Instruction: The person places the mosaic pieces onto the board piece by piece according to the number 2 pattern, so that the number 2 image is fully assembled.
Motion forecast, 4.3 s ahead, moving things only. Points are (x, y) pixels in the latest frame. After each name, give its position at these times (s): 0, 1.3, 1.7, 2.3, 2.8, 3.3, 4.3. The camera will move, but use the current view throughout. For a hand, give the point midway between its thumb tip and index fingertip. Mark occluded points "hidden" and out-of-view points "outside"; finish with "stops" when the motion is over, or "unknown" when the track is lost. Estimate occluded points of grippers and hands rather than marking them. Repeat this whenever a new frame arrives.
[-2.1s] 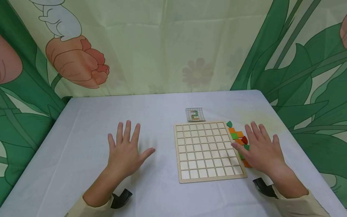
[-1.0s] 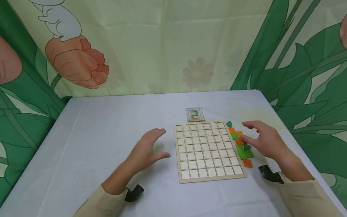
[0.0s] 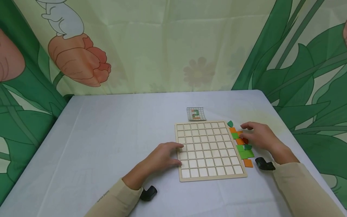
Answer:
orange square tile: (240, 133) (239, 132) (240, 132) (241, 130) (231, 127) (220, 127) (202, 128)
right hand: (242, 132) (242, 133) (242, 132) (243, 130) (233, 127) (222, 127) (204, 128)

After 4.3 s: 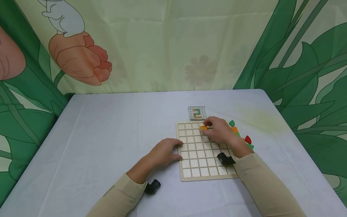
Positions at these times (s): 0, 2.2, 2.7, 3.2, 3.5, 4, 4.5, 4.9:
orange square tile: (203, 128) (196, 131) stops
right hand: (205, 127) (197, 132) (197, 131) (197, 132) (198, 131) (206, 127) (229, 123) (236, 126)

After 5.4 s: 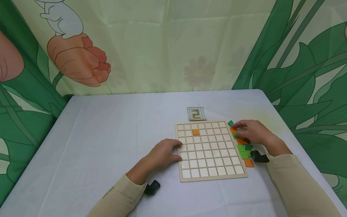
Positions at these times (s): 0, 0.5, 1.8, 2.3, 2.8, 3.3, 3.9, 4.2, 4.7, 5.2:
orange square tile: (234, 130) (236, 129) (237, 127) (236, 127) (237, 126) (237, 127) (237, 126) (233, 125) (224, 126) (216, 129)
right hand: (236, 131) (239, 128) (238, 127) (237, 127) (237, 126) (241, 126) (239, 125) (235, 124) (226, 125) (218, 128)

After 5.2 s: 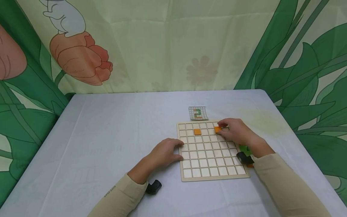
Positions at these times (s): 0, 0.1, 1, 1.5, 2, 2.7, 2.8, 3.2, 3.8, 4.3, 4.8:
orange square tile: (218, 129) (216, 130) (207, 130) (205, 131) stops
right hand: (220, 128) (218, 128) (209, 129) (207, 130) (206, 130) (205, 130) (206, 130) (211, 126) (228, 122) (234, 122) (234, 123)

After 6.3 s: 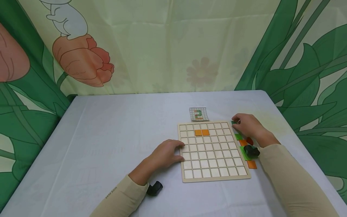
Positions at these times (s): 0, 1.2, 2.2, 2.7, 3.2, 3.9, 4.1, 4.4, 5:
dark green quarter-circle tile: (234, 122) (223, 124) (214, 129) (212, 130) stops
right hand: (235, 123) (223, 124) (214, 129) (213, 131) (212, 132) (217, 128) (222, 128) (233, 129) (238, 135)

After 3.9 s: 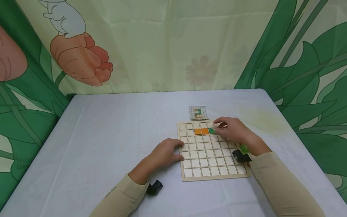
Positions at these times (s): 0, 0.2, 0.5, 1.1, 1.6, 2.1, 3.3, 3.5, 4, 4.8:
right hand: (217, 127) (221, 127) (232, 128) (238, 133) (238, 134) (238, 134) stops

